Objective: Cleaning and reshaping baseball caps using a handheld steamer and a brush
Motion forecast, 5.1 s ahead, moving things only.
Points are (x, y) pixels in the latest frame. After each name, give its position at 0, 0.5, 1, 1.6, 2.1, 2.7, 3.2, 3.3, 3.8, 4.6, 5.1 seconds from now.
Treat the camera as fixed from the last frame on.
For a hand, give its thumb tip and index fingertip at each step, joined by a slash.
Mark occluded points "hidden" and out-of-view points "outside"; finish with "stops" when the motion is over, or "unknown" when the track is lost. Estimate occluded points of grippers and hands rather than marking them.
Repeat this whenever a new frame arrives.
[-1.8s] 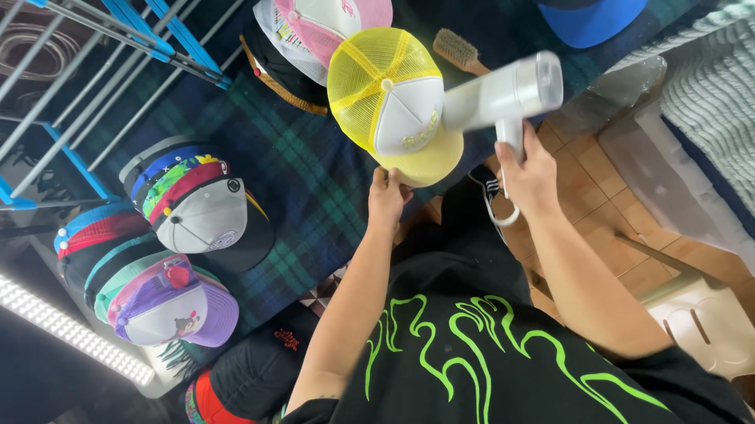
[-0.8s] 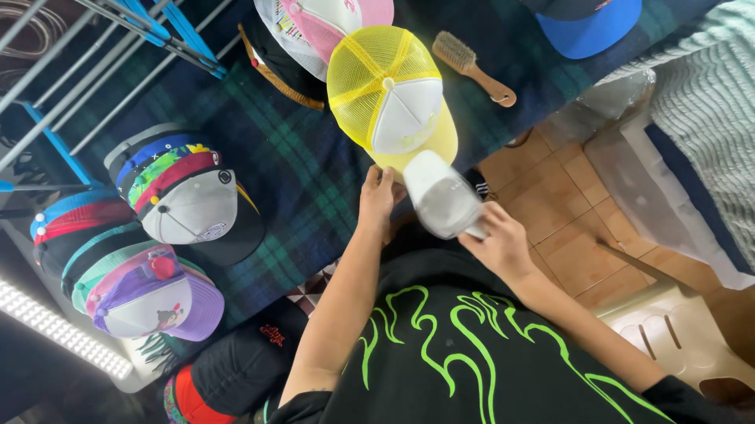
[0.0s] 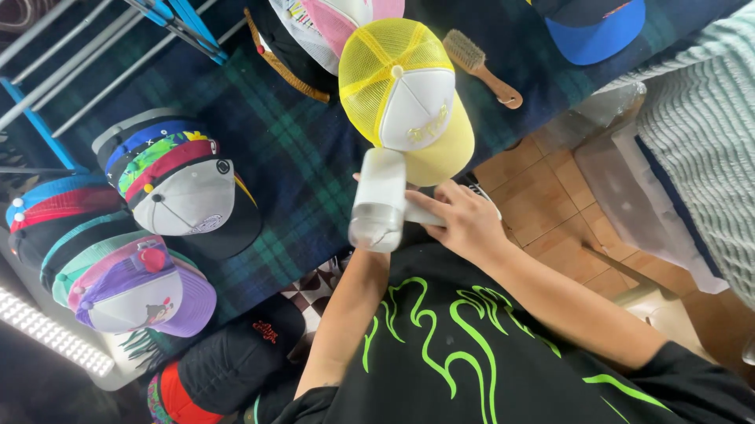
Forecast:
yellow and white mesh cap: (405, 99) (402, 101) (396, 111) (344, 143) (347, 61) outside outside outside outside outside outside
white handheld steamer: (382, 200) (489, 163) (510, 76) (544, 32) (523, 20) (542, 29) (542, 26) (548, 11) outside outside outside
left hand: (358, 168)/(401, 159) (377, 155)/(407, 161) (381, 149)/(389, 158) (369, 158)/(362, 149) (378, 66)/(379, 38) (421, 31)/outside (432, 26)/outside (444, 24)/outside outside outside outside
right hand: (425, 221)/(409, 196) (494, 201)/(509, 183) (514, 119)/(521, 104) (574, 74)/(568, 69) (586, 62)/(586, 54) (594, 57)/(606, 38) (592, 26)/outside (597, 22)/outside outside (675, 7)/outside (695, 20)/outside

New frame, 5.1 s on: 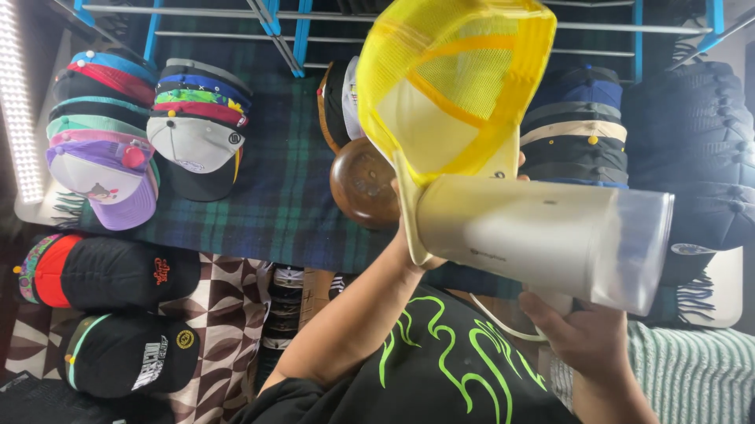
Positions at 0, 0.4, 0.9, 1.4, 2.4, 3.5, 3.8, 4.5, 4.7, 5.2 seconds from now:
yellow and white mesh cap: (448, 106) (435, 100) (283, 118) (211, 183) (184, 210) (505, 187) (545, 212) (440, 173) (409, 189) (261, 183)
white handheld steamer: (543, 239) (523, 238) (440, 246) (295, 197) hidden (261, 188) stops
wooden brush: (460, 242) (460, 242) (460, 242) (460, 242) (460, 242) hidden hidden hidden hidden (425, 251)
left hand: (402, 184)/(491, 145) (395, 180)/(461, 148) (291, 190)/(344, 156) (219, 238)/(269, 227) (155, 247)/(158, 228) (438, 190)/(456, 154) (463, 246)/(494, 244) (409, 186)/(410, 175) (378, 194)/(377, 180) (239, 192)/(253, 173)
right hand: (525, 299)/(543, 265) (506, 299)/(516, 280) (433, 299)/(433, 277) (278, 251)/(291, 250) (246, 211)/(252, 205) (539, 245)/(543, 242) (562, 238)/(567, 239) (452, 235)/(466, 226) (440, 246)/(457, 230) (412, 280)/(428, 259)

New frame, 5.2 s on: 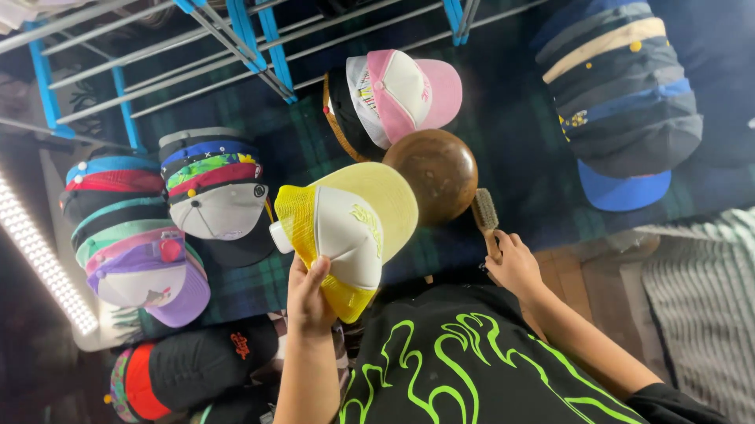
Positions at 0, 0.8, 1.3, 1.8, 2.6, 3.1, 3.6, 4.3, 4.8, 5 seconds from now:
yellow and white mesh cap: (346, 233) (502, 179) (517, 88) (483, 57) (484, 72) (485, 78) stops
pink and white mesh cap: (413, 93) (413, 93) (413, 93) (403, 84) (356, 20) (369, 166) (453, 240) (432, 261) (419, 229) (445, 178)
left hand: (323, 250)/(322, 223) (473, 142)/(478, 110) (458, 30)/(437, 38) (389, 89)/(358, 83) (307, 78)/(285, 90) (328, 207)/(317, 216) (369, 229)/(400, 219) (410, 244)/(414, 222) (392, 203)/(394, 188) (380, 178)/(382, 165)
right hand: (490, 257)/(496, 231) (548, 216)/(544, 181) (551, 132)/(543, 121) (518, 108)/(513, 96) (507, 114)/(506, 105) (518, 141)/(514, 139) (490, 206)/(478, 206) (474, 243)/(479, 232) (467, 212)/(466, 203) (505, 174)/(505, 170)

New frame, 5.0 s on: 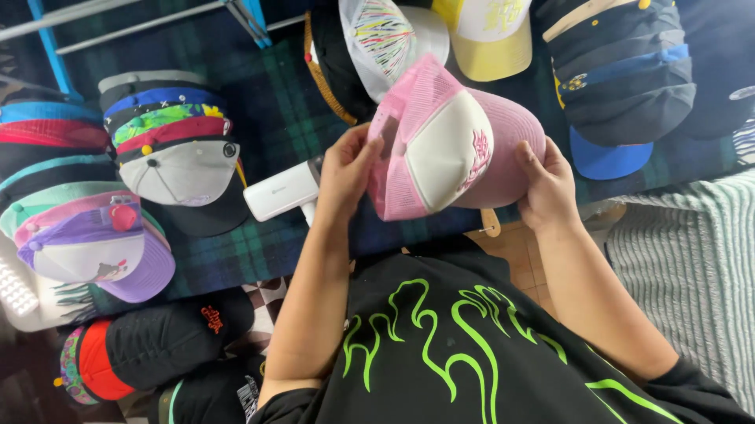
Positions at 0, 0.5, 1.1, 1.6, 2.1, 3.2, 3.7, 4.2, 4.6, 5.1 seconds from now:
pink and white mesh cap: (451, 141) (441, 147) (427, 159) (428, 152) (429, 154) (430, 150) (425, 154) (424, 157) (440, 150) (453, 155)
wooden brush: (490, 221) (490, 221) (490, 221) (490, 221) (490, 221) (490, 221) (490, 221) (490, 221) (480, 185) (514, 221)
left hand: (382, 140)/(384, 124) (384, 99)/(390, 95) (395, 96)/(391, 100) (360, 141)/(361, 133) (385, 115)/(380, 101) (415, 105)/(419, 90) (377, 176)/(376, 166) (406, 215)/(399, 213) (424, 156)/(426, 132) (471, 148)/(478, 126)
right hand: (518, 139)/(516, 135) (494, 180)/(493, 183) (459, 215)/(459, 232) (498, 177)/(501, 143) (476, 176)/(478, 138) (438, 99)/(430, 82) (475, 170)/(472, 148) (473, 199)/(477, 175) (477, 207)/(490, 195) (508, 239)/(513, 227)

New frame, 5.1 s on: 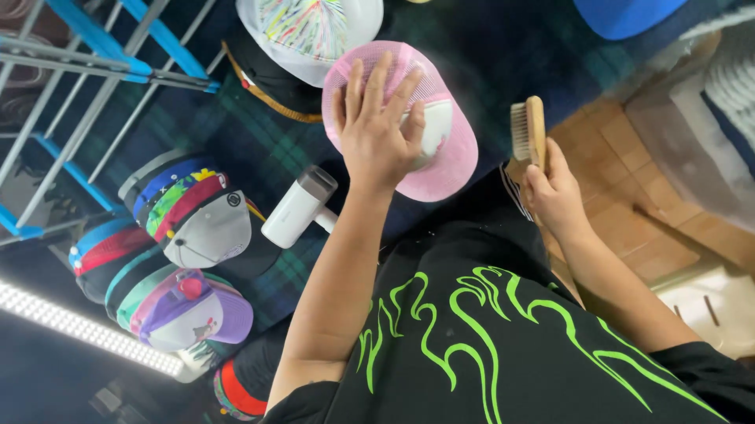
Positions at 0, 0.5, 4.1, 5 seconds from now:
pink and white mesh cap: (403, 120) (401, 129) (420, 140) (416, 127)
wooden brush: (531, 144) (475, 183) (367, 204) (493, 120)
left hand: (419, 103)/(418, 72) (417, 107)/(416, 77) (416, 106)/(404, 92) (416, 103)/(415, 77)
right hand: (530, 167)/(533, 150) (484, 197)/(486, 163) (403, 198)/(396, 190) (479, 130)/(473, 99)

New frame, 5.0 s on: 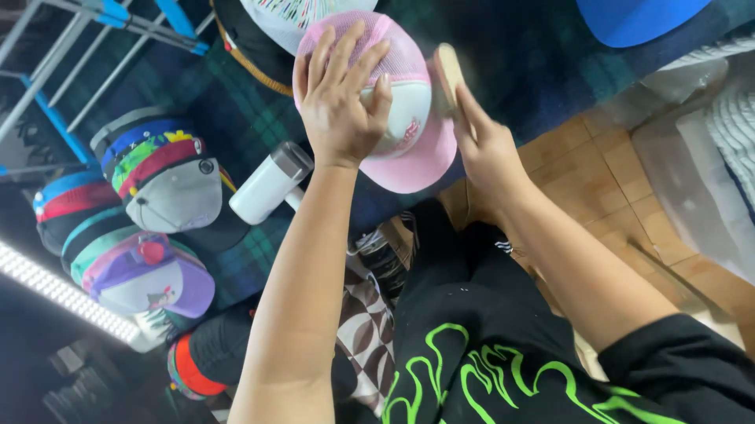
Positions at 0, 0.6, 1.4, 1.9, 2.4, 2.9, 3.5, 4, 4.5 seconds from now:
pink and white mesh cap: (383, 101) (352, 86) (351, 109) (376, 106) (351, 116) (378, 128) (358, 115) (376, 118) (368, 103)
wooden brush: (452, 92) (434, 84) (366, 148) (370, 40) (380, 176) (351, 180) (276, 105) (338, 169) (428, 13)
left hand: (384, 74)/(388, 46) (326, 74)/(344, 40) (324, 150)/(302, 123) (389, 192)/(358, 163) (399, 192)/(365, 187) (405, 188)/(376, 183) (404, 188)/(374, 184) (402, 184)/(375, 182) (402, 185)/(363, 185)
right hand: (460, 121)/(458, 88) (432, 134)/(450, 88) (395, 170)/(368, 159) (411, 52)/(416, 50) (381, 152)/(388, 152) (335, 161)/(335, 155) (265, 91)/(270, 89) (336, 141)/(346, 151) (424, 14)/(426, 12)

